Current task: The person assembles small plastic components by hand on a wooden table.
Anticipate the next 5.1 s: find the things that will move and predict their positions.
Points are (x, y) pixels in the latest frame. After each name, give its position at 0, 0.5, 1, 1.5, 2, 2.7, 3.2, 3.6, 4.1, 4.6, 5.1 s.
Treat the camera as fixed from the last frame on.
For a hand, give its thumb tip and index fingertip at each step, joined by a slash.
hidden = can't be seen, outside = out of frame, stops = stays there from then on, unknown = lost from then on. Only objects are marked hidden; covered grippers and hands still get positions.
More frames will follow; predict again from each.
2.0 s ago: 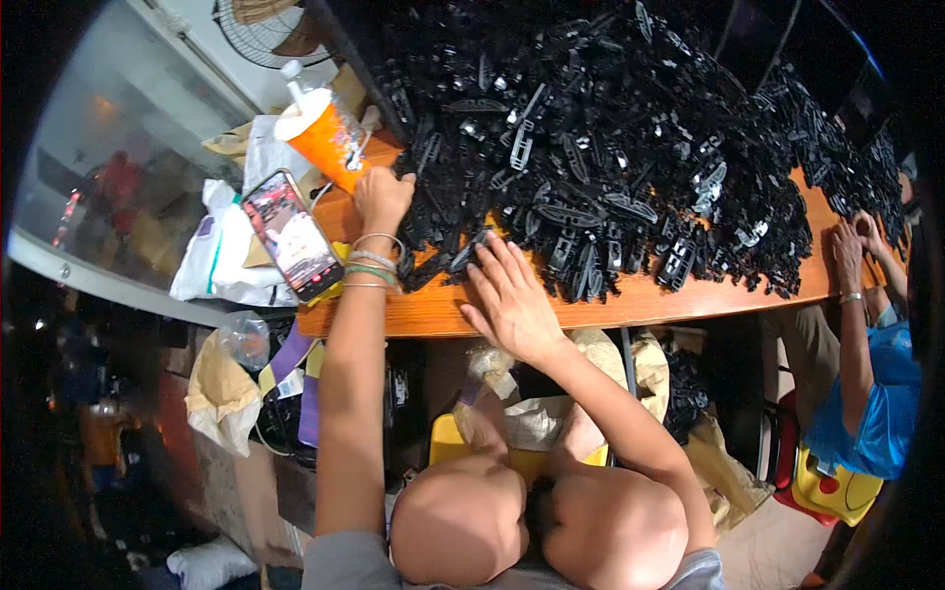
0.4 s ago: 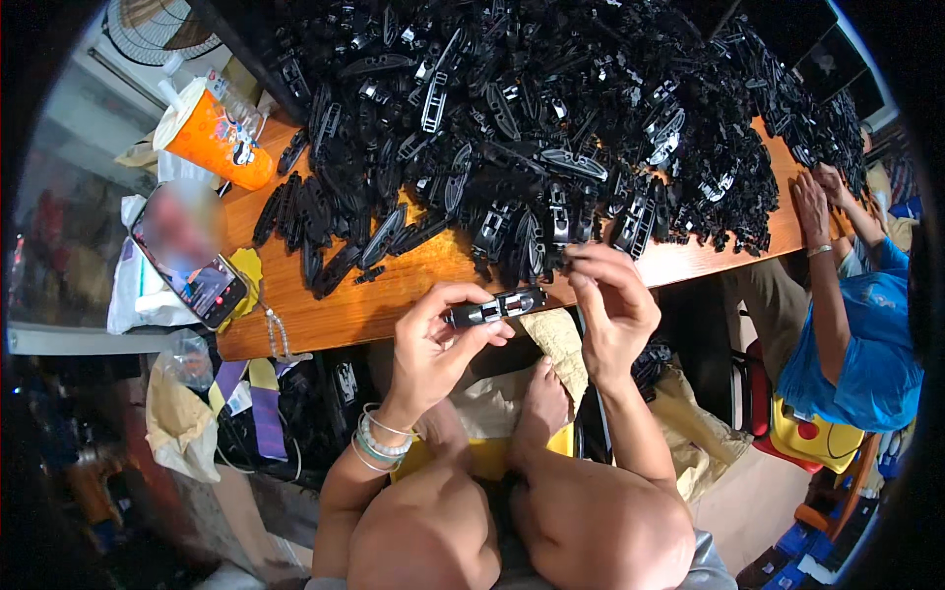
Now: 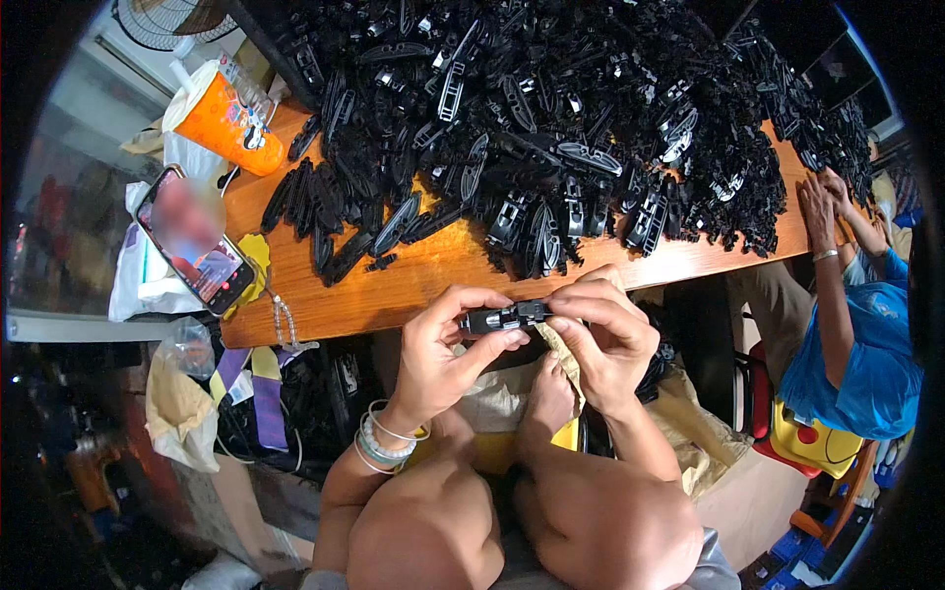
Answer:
black oval plastic clip: (503, 317) (502, 326) (490, 332) hidden hidden hidden hidden hidden hidden hidden hidden
black oval plastic clip: (349, 257) (349, 257) (349, 257) (349, 257) (314, 268) (408, 314) (432, 319) (446, 332) hidden hidden hidden
black oval plastic clip: (434, 223) (434, 223) (434, 223) (434, 223) (434, 223) (434, 223) (434, 223) (434, 223) (434, 223) (439, 261) (426, 287)
small black plastic insert: (381, 263) (381, 263) (381, 263) (381, 263) (405, 276) (446, 298) (457, 314) hidden hidden hidden hidden
small black plastic insert: (532, 310) (514, 322) hidden hidden hidden hidden hidden hidden hidden hidden hidden
left hand: (508, 331)/(502, 300) (516, 343)/(514, 302) (496, 344)/(493, 323) (363, 279)/(354, 272) (340, 276)/(322, 269) (432, 321)/(420, 291) (460, 330)/(446, 295) (456, 338)/(462, 316) (445, 237)/(436, 218) (433, 277)/(421, 261) (442, 299)/(425, 277)
right hand: (553, 314)/(554, 301) (535, 330)/(534, 313) (521, 347)/(518, 323) (453, 326)/(441, 306) (390, 305)/(382, 288) (467, 305)/(459, 286) (480, 312)/(475, 298) (485, 338)/(487, 311) (500, 264)/(500, 249) (487, 269)/(486, 255) (508, 284)/(502, 262)

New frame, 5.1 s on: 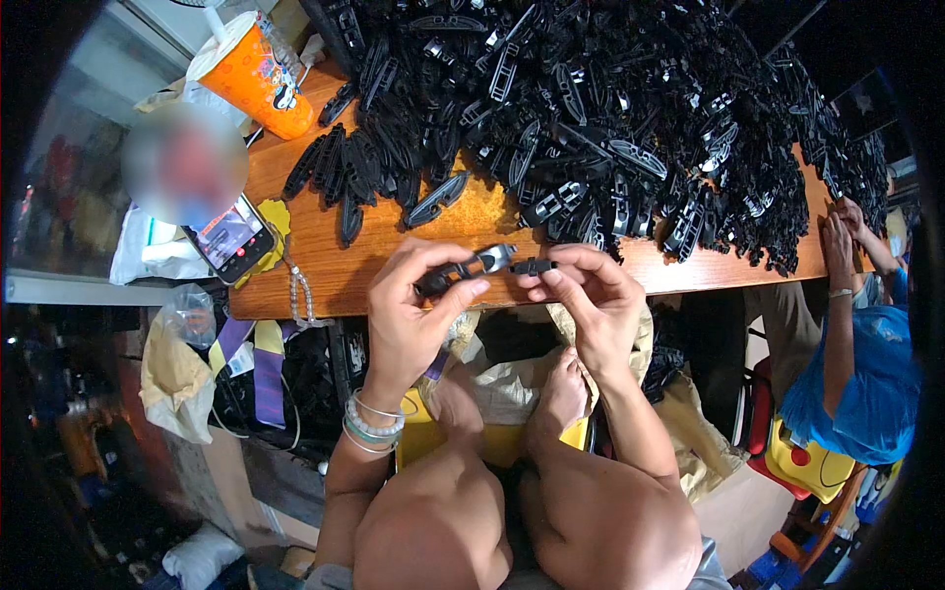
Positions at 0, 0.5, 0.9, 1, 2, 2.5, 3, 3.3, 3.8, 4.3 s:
black oval plastic clip: (465, 270) (489, 300) (516, 336) hidden hidden hidden hidden hidden hidden hidden
black oval plastic clip: (436, 199) (436, 199) (436, 199) (436, 199) (516, 275) (550, 315) (533, 307) (533, 311) (534, 329) hidden
small black plastic insert: (532, 267) (510, 299) hidden hidden hidden hidden hidden hidden hidden hidden
small black plastic insert: hidden hidden hidden hidden (625, 262) (556, 304) (547, 309) (548, 312) hidden hidden
left hand: (477, 284)/(461, 259) (501, 316)/(500, 281) (502, 336)/(512, 315) (477, 293)/(479, 274) (504, 296)/(505, 260) (542, 313)/(539, 272) (532, 323)/(528, 291) (532, 329)/(531, 296) (530, 336)/(536, 315) (557, 267)/(531, 264)
right hand: (548, 275)/(544, 252) (532, 306)/(534, 286) (540, 344)/(534, 321) (546, 343)/(539, 324) (625, 280)/(630, 265) (574, 306)/(571, 295) (575, 312)/(581, 308) (572, 313)/(578, 306) (555, 341)/(558, 319) (606, 259)/(610, 244)

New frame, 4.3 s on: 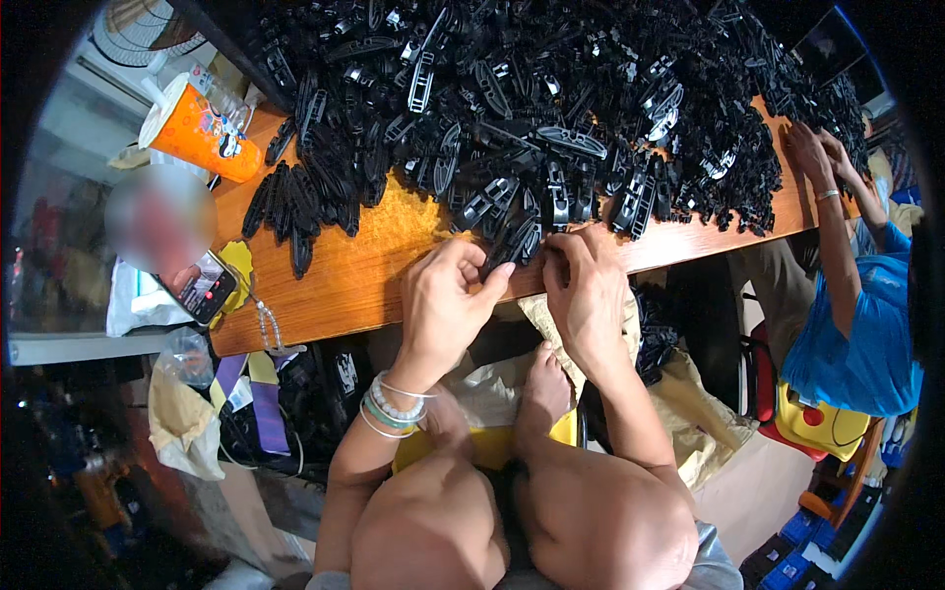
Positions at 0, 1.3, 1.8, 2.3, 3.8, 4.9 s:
black oval plastic clip: (506, 246) (484, 306) hidden hidden hidden hidden
black oval plastic clip: (484, 202) (484, 202) (484, 202) (461, 207) (475, 290) hidden
left hand: (504, 266)/(478, 267) (486, 321)/(479, 294) (476, 275)/(462, 246) (457, 227)/(441, 219) (486, 305)/(467, 276) (471, 231)/(468, 210)
right hand: (554, 251)/(556, 235) (515, 315)/(517, 290) (524, 282)/(516, 262) (511, 216)/(500, 200) (518, 293)/(520, 275) (526, 296)/(519, 285)

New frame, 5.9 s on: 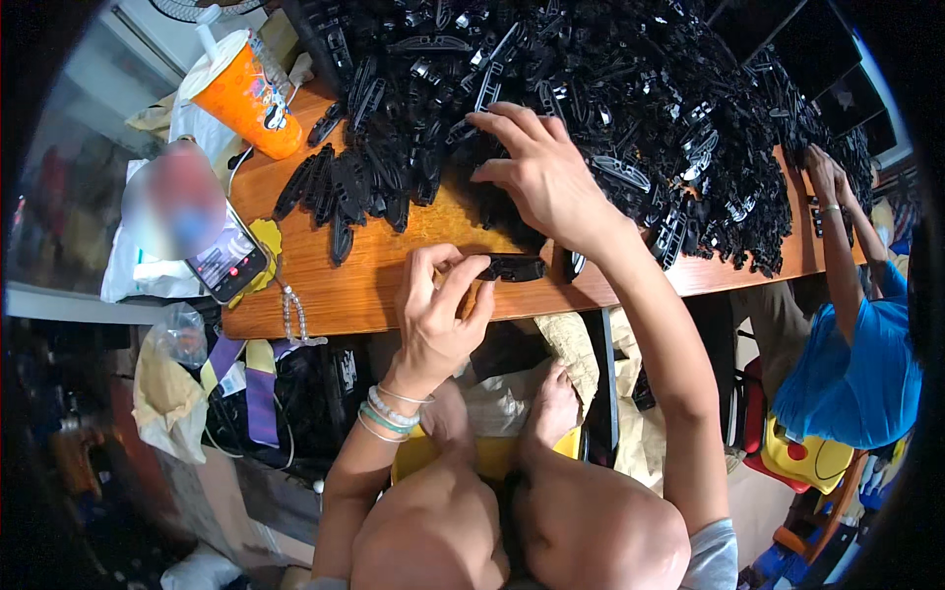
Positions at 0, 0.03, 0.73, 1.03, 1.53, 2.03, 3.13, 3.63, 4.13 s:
black oval plastic clip: (505, 267) (502, 267) (492, 270) (491, 283) (516, 336) hidden hidden hidden hidden
black oval plastic clip: hidden hidden hidden hidden hidden hidden (519, 269) (525, 305) hidden
small black plastic insert: hidden hidden (514, 242) (507, 278) hidden hidden hidden hidden hidden
left hand: (481, 280)/(483, 254) (478, 279)/(478, 253) (484, 289)/(478, 257) (499, 298)/(498, 266) (520, 347)/(524, 330) (496, 207)/(479, 186) (527, 282)/(519, 249) (525, 314)/(532, 295) (511, 202)/(501, 175)
right hand: (503, 176)/(483, 169) (504, 175)/(485, 170) (541, 253)/(532, 237) (541, 286)/(534, 269) (543, 348)/(538, 325) (541, 193)/(542, 183) (556, 266)/(558, 254) (547, 319)/(549, 295) (539, 182)/(535, 171)

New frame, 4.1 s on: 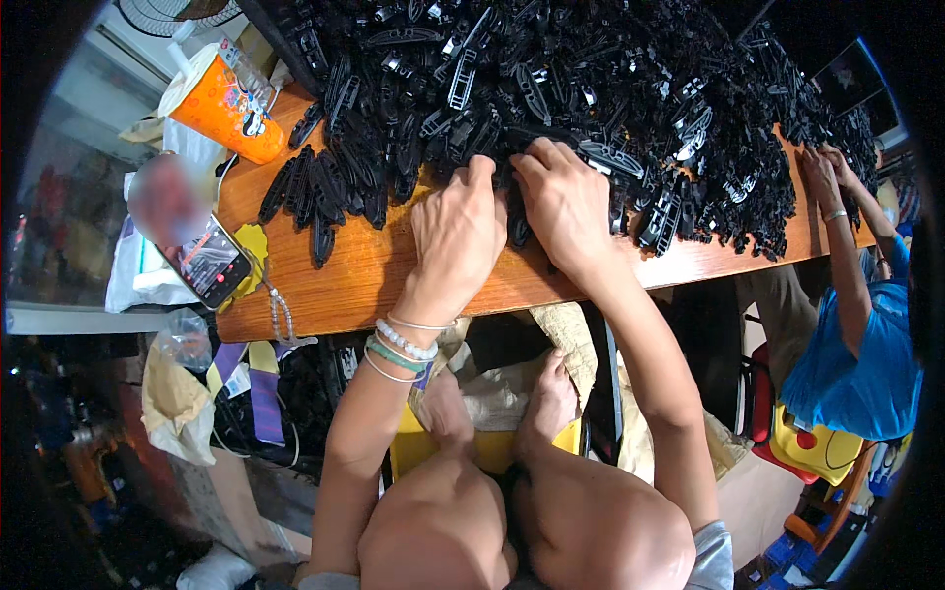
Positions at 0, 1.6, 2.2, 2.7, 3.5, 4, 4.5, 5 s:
black oval plastic clip: hidden (489, 269) (496, 294) hidden hidden hidden hidden hidden
black oval plastic clip: (518, 205) (518, 205) (518, 205) (521, 207) (457, 203) (490, 253) (496, 283) (510, 306)
small black plastic insert: hidden hidden hidden hidden hidden (531, 233) (507, 281) hidden
left hand: (494, 192)/(483, 166) (500, 286)/(493, 247) (497, 299)/(500, 281) (529, 212)/(502, 204) (445, 220)/(442, 205) (491, 277)/(484, 237) (513, 304)/(503, 245) (509, 317)/(513, 300)
right hand: (522, 170)/(518, 159) (523, 266)/(519, 252) (520, 304)/(529, 278) (579, 191)/(584, 181) (567, 181)/(572, 170) (551, 245)/(551, 233) (536, 286)/(529, 266) (531, 321)/(535, 289)

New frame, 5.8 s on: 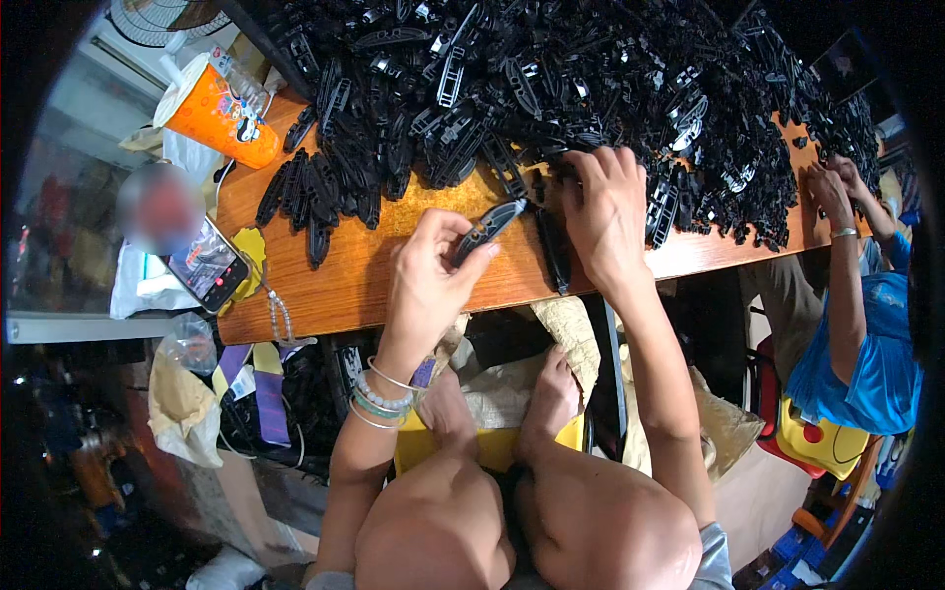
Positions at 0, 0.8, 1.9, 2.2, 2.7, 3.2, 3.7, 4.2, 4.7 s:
black oval plastic clip: (486, 232) (482, 269) hidden hidden hidden hidden hidden hidden hidden
black oval plastic clip: (505, 168) (505, 168) (481, 211) (465, 241) (465, 264) (470, 278) (506, 226) hidden hidden
black oval plastic clip: (554, 251) (554, 251) (554, 251) (554, 251) (554, 251) (554, 251) (554, 251) (534, 272) (476, 260)
small black plastic insert: hidden hidden (526, 195) (528, 195) (482, 260) hidden hidden hidden hidden
left hand: (492, 247)/(469, 238) (489, 286)/(487, 257) (455, 208)/(464, 201) (469, 255)/(463, 229) (483, 277)/(475, 245) (477, 287)/(478, 262) (461, 229)/(473, 204) (503, 273)/(533, 244) (471, 280)/(462, 257)
right hand: (570, 183)/(567, 159) (519, 284)/(520, 254) (543, 208)/(542, 196) (536, 213)/(537, 201) (507, 257)/(506, 250) (505, 288)/(509, 258) (547, 237)/(545, 213) (573, 305)/(559, 294) (528, 176)/(539, 170)

